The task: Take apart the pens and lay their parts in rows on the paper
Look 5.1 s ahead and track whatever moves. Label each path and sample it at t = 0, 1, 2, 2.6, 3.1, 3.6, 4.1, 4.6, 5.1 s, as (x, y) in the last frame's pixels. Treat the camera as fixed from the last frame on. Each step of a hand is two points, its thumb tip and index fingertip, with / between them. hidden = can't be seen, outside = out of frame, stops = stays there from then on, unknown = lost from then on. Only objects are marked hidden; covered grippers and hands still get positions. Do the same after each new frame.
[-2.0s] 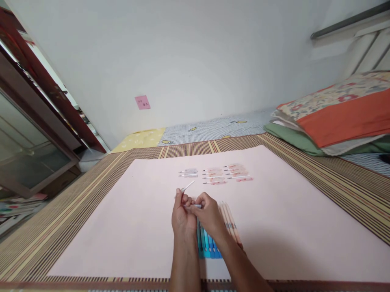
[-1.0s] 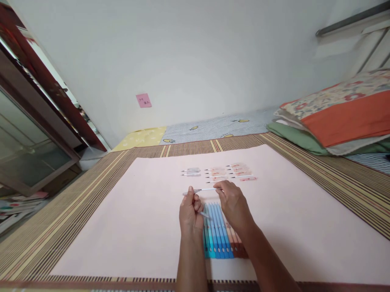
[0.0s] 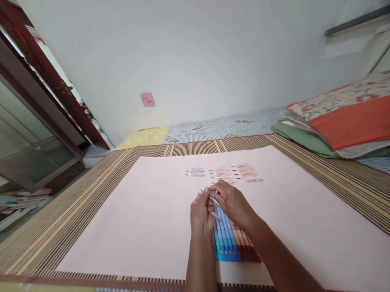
white pen refill: (209, 195) (205, 196) (207, 196) (207, 197) (207, 196) (204, 196) (201, 189) (196, 180) (196, 180)
translucent gray pen barrel: (216, 217) (210, 210) stops
left hand: (210, 185)/(210, 195) (202, 192)/(200, 188) (203, 192)/(201, 188) (203, 193)/(202, 188) (203, 193)/(203, 188) (201, 192)/(200, 189) stops
right hand: (214, 194)/(208, 194) (203, 178)/(202, 180) (202, 179)/(202, 177) (202, 178)/(201, 177) (202, 178)/(201, 177) (208, 193)/(210, 195) (210, 188)/(208, 191) (204, 179)/(203, 180) (204, 179)/(203, 179)

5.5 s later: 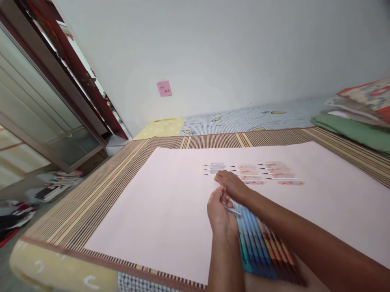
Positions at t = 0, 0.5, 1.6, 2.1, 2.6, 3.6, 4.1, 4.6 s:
translucent gray pen barrel: (233, 211) (234, 211) (234, 212) (235, 212) (235, 211) (232, 212) (215, 200) (224, 196)
left hand: (224, 188)/(222, 188) (223, 189)/(222, 188) (223, 190)/(223, 188) (223, 190)/(223, 188) (223, 189)/(223, 188) (221, 189)/(220, 188) (191, 185)/(209, 181) (208, 182)/(216, 180)
right hand: (217, 183)/(218, 185) (221, 175)/(219, 178) (228, 177)/(230, 179) (230, 176)/(230, 177) (229, 175)/(229, 177) (221, 178)/(221, 181) (223, 195)/(224, 196) (233, 197)/(230, 197)

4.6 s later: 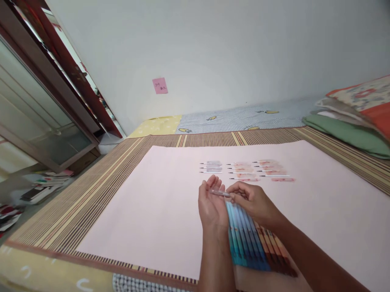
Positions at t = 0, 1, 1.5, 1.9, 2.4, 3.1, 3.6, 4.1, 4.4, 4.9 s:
translucent gray pen barrel: (221, 194) (215, 174) (213, 174) stops
left hand: (205, 180)/(213, 178) (206, 188)/(207, 185) (209, 189)/(211, 186) (211, 188)/(212, 186) stops
right hand: (229, 195)/(227, 195) (221, 173)/(221, 176) (219, 173)/(219, 174) (219, 172)/(218, 173) (218, 173)/(218, 173) (218, 173)/(217, 173) (219, 174)/(218, 172) (218, 173)/(218, 174) (216, 174)/(216, 174) (214, 174)/(214, 173)

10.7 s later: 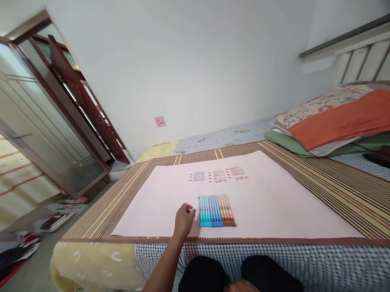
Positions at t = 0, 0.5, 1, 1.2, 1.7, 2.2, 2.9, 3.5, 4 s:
translucent pale blue pen barrel: (199, 210) (197, 208) (193, 190) (200, 183) (203, 180) (205, 181) (209, 180) (214, 181) (201, 188)
left hand: (192, 210)/(192, 211) (196, 207)/(195, 202) (187, 187)/(186, 188) (195, 184)/(193, 183) (196, 180)/(196, 182) (196, 180)/(197, 184) (194, 180)/(196, 188) (191, 182)/(191, 188) (188, 187)/(188, 188)

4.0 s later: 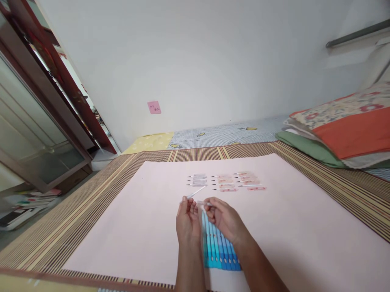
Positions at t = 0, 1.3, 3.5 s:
translucent pale blue pen barrel: (207, 204) (206, 223) (208, 219)
white pen refill: (196, 192) (207, 193) (197, 207)
left hand: (186, 197)/(187, 199) (187, 193)/(189, 201) (195, 202)/(192, 205)
right hand: (209, 197)/(206, 202) (221, 188)/(221, 191) (206, 189)/(205, 189)

